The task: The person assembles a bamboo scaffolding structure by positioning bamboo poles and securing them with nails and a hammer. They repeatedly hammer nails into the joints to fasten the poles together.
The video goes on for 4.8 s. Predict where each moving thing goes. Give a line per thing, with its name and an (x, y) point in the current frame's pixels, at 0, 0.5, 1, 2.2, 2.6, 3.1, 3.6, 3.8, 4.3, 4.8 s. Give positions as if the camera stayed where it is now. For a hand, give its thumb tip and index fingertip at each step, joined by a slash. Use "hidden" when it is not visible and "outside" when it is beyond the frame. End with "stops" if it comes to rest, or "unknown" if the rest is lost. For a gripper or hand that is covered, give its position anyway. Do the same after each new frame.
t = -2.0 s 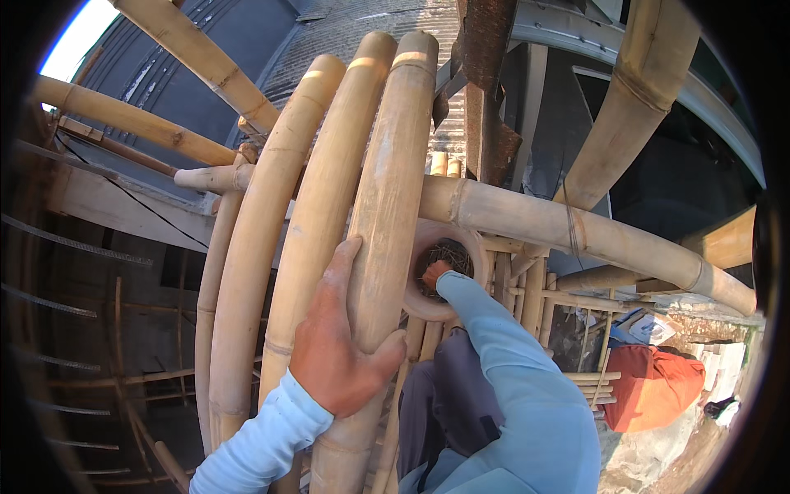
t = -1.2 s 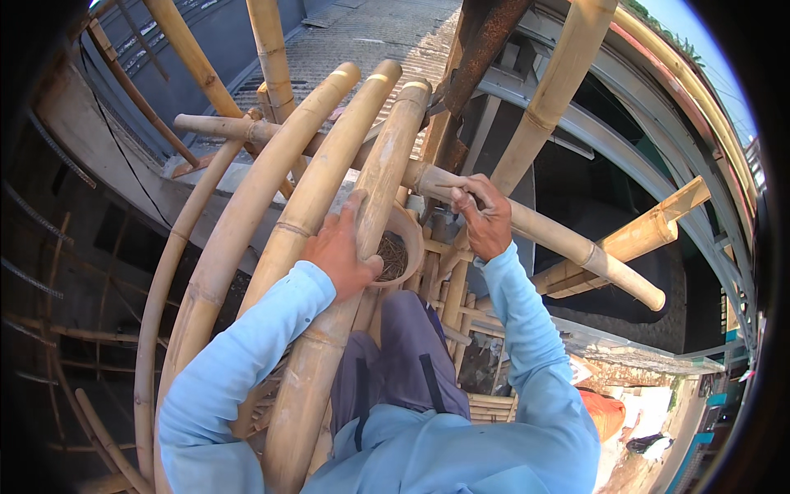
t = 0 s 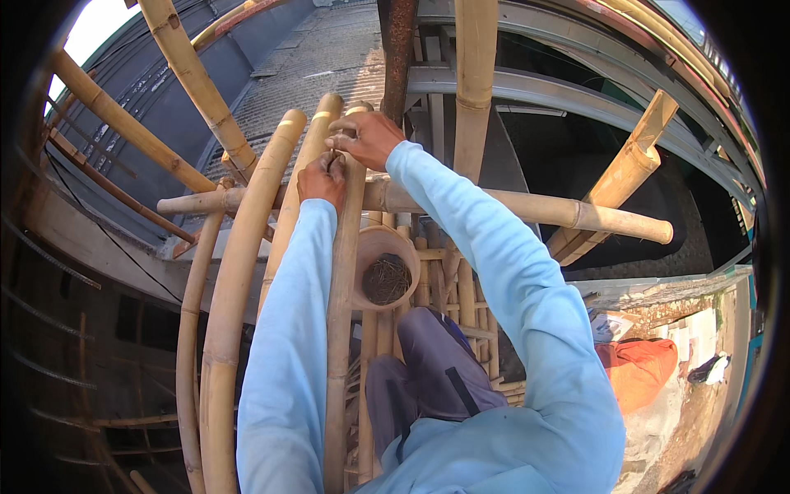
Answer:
hatchet hammer with wooden handle: hidden hidden hidden (484, 206) (393, 40) (424, 12) (399, 33) (343, 87) (359, 127) (363, 117)
right hand: (332, 139)/(340, 130) (473, 329)/(475, 315) (470, 334)/(471, 328) (495, 265)/(500, 232) (420, 101)/(420, 80) (373, 24)/outside (351, 43)/(369, 38) (371, 125)/(385, 111) (373, 132)/(390, 120) (379, 130)/(395, 114)

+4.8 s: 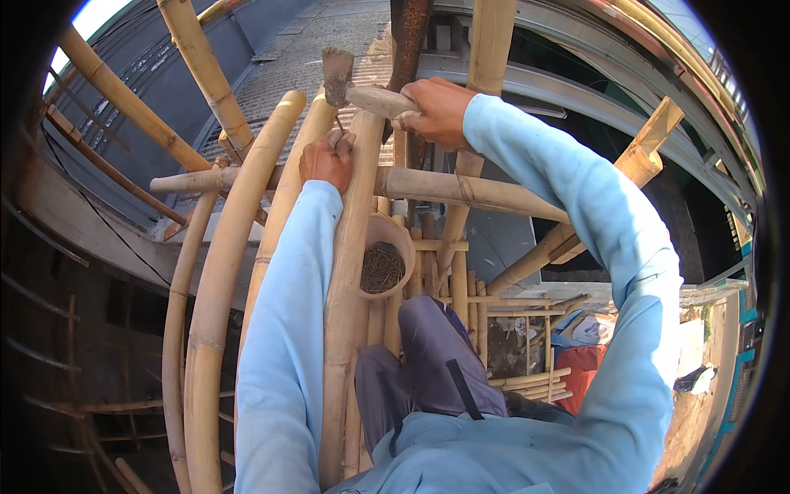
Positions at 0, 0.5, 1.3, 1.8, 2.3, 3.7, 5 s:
metal nail: (339, 125) (342, 132) (354, 141) stops
hatchet hammer with wooden handle: (370, 98) (375, 77) (367, 110) (364, 65) (395, 38) (349, 63) (407, 55)
left hand: (350, 136)/(347, 140) (358, 154)/(340, 142) (380, 216)/(348, 204) (376, 214)/(351, 201) (379, 215)/(351, 203) (377, 213)/(355, 202) (380, 211)/(349, 199)
right hand: (386, 111)/(403, 97) (404, 117)/(419, 111) (390, 124)/(404, 108) (392, 92)/(408, 75) (397, 74)/(411, 55) (374, 97)/(397, 85) (425, 99)/(443, 95)

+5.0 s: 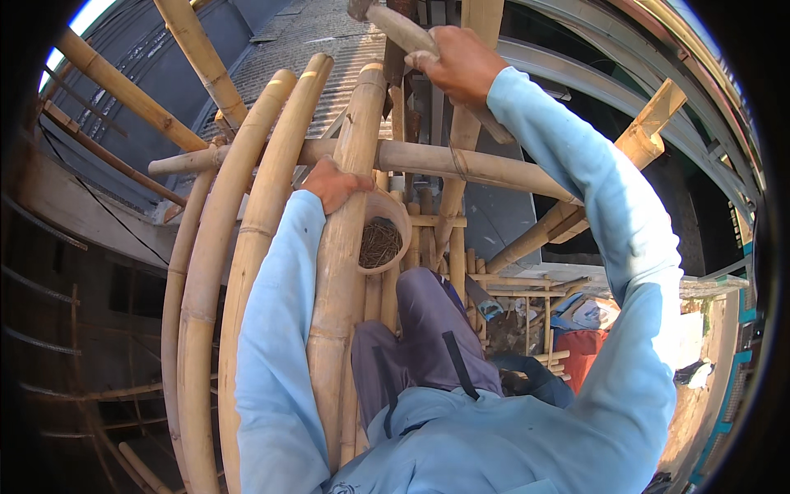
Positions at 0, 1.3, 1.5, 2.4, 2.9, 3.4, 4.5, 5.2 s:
thick bamboo pole: (336, 278) (342, 284) (345, 285) (321, 331) (321, 331) (321, 331) outside outside
hatchet hammer with wooden handle: (397, 28) (370, 29) (389, 44) (482, 291) (483, 272) (530, 345) (360, 342) (282, 347)
left hand: (372, 183)/(342, 172) (375, 179)/(345, 170) (375, 185)/(347, 176) (207, 370)/(189, 346) (251, 386)/(216, 370) (267, 389)/(230, 378) outside outside
right hand: (416, 71)/(435, 67) (379, 65)/(398, 58) (396, 108)/(408, 91) (476, 311)/(487, 302) (478, 297)/(487, 287) (524, 376)/(531, 376) (385, 395)/(394, 368) (319, 346)/(293, 319)

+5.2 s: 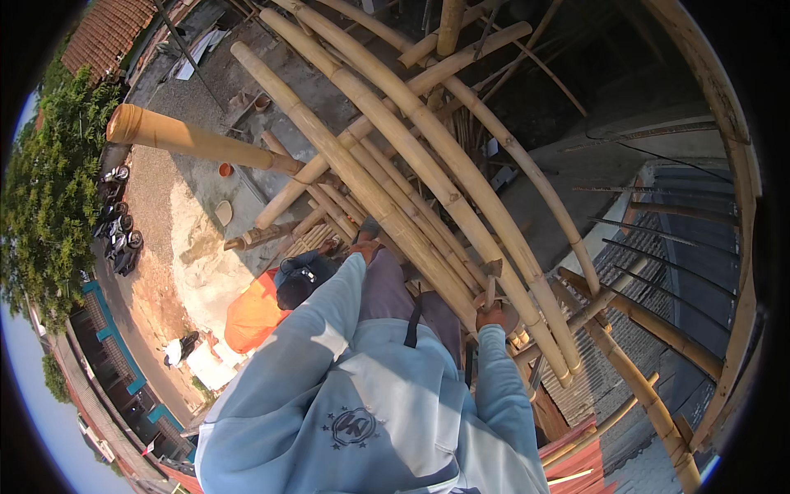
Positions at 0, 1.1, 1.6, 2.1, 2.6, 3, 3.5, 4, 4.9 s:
thick bamboo pole: (377, 204) (428, 263) (452, 284) (465, 296) (473, 308) (472, 309) (488, 334) stops
hatchet hammer with wooden handle: (490, 288) (481, 294) (434, 342) (392, 335) (392, 324) (364, 335) (414, 318) (447, 319) (455, 332)
left hand: (378, 237)/(370, 238) (375, 178)/(369, 187) (381, 195)/(375, 175) (394, 210)/(403, 191) (416, 248)/(439, 236) (427, 265)/(454, 252) (444, 290)/(465, 272) stops
right hand: (476, 309)/(493, 303) (463, 316)/(478, 316) (411, 342)/(415, 350) (377, 326)/(373, 329) (381, 314)/(373, 321) (350, 328)/(345, 334) (404, 308)/(397, 312) (447, 307)/(445, 307) (444, 320)/(443, 319)

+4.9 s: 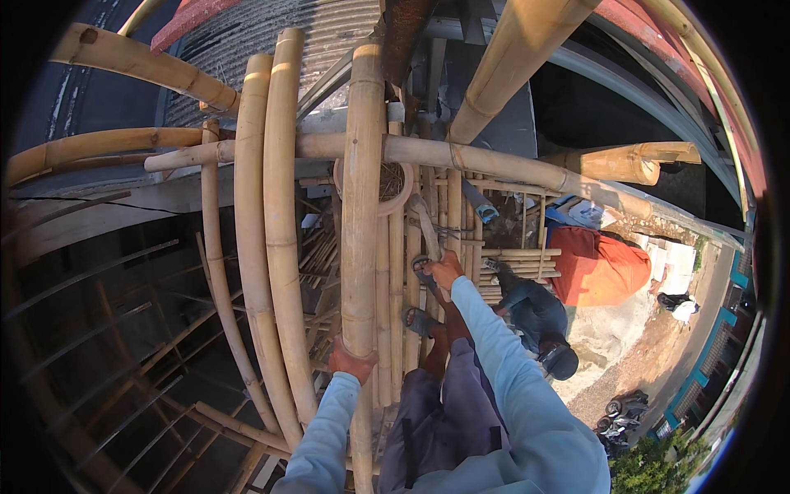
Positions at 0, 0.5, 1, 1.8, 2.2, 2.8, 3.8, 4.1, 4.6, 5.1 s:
thick bamboo pole: (359, 266) (358, 263) (362, 272) (365, 269) (369, 277) (364, 277) (370, 285) (378, 279) (364, 277) (362, 278)
hatchet hammer with wooden handle: (427, 230) (428, 182) (419, 176) (417, 178) (417, 181) (413, 174) (422, 184) (420, 177) stops
left hand: (375, 352)/(348, 337) (372, 352)/(348, 339) (377, 355)/(350, 341) (378, 366)/(352, 345) (387, 371)/(366, 350) (383, 384)/(358, 365) (388, 393)/(362, 371) (393, 374)/(364, 355) (379, 376)/(358, 357) (381, 380)/(361, 361)
right hand: (424, 270)/(427, 262) (420, 215)/(430, 218) (409, 220)/(426, 209) (405, 223)/(424, 213) (406, 224)/(421, 212) (399, 221)/(416, 217) (408, 223)/(420, 209) (409, 221)/(421, 210) (408, 219)/(419, 206) (403, 217)/(416, 211)

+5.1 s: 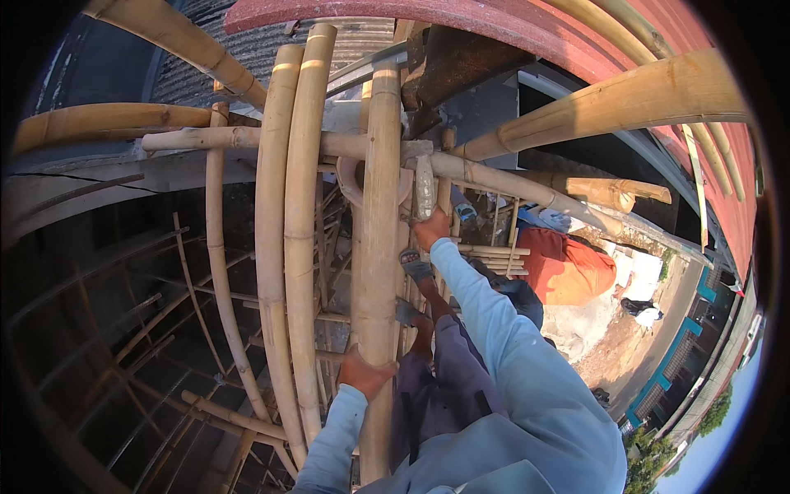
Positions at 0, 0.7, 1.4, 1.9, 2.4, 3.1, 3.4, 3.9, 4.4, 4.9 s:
thick bamboo pole: (375, 272) (380, 260) (347, 257) (332, 260) (333, 261) (343, 270) (338, 270) (344, 270) (363, 265) (373, 261)
hatchet hammer with wooden handle: (423, 183) (422, 179) (439, 218) (450, 249) (457, 254) (457, 249) (459, 246) (459, 246) (462, 218) (471, 178)
left hand: (394, 364)/(371, 347) (387, 349)/(358, 337) (359, 353)/(341, 330) (346, 347)/(339, 325) (354, 348)/(344, 333) (359, 348)/(349, 331) (357, 349)/(344, 332) (361, 347)/(351, 333) (371, 343)/(349, 333) (377, 342)/(344, 326)
right hand: (410, 218)/(421, 213) (412, 215)/(423, 207) (428, 255)/(438, 240) (441, 280)/(450, 269) (446, 289)/(456, 275) (448, 286)/(457, 273) (449, 281)/(460, 268) (453, 281)/(466, 262) (458, 265)/(460, 235) (432, 216)/(437, 191)

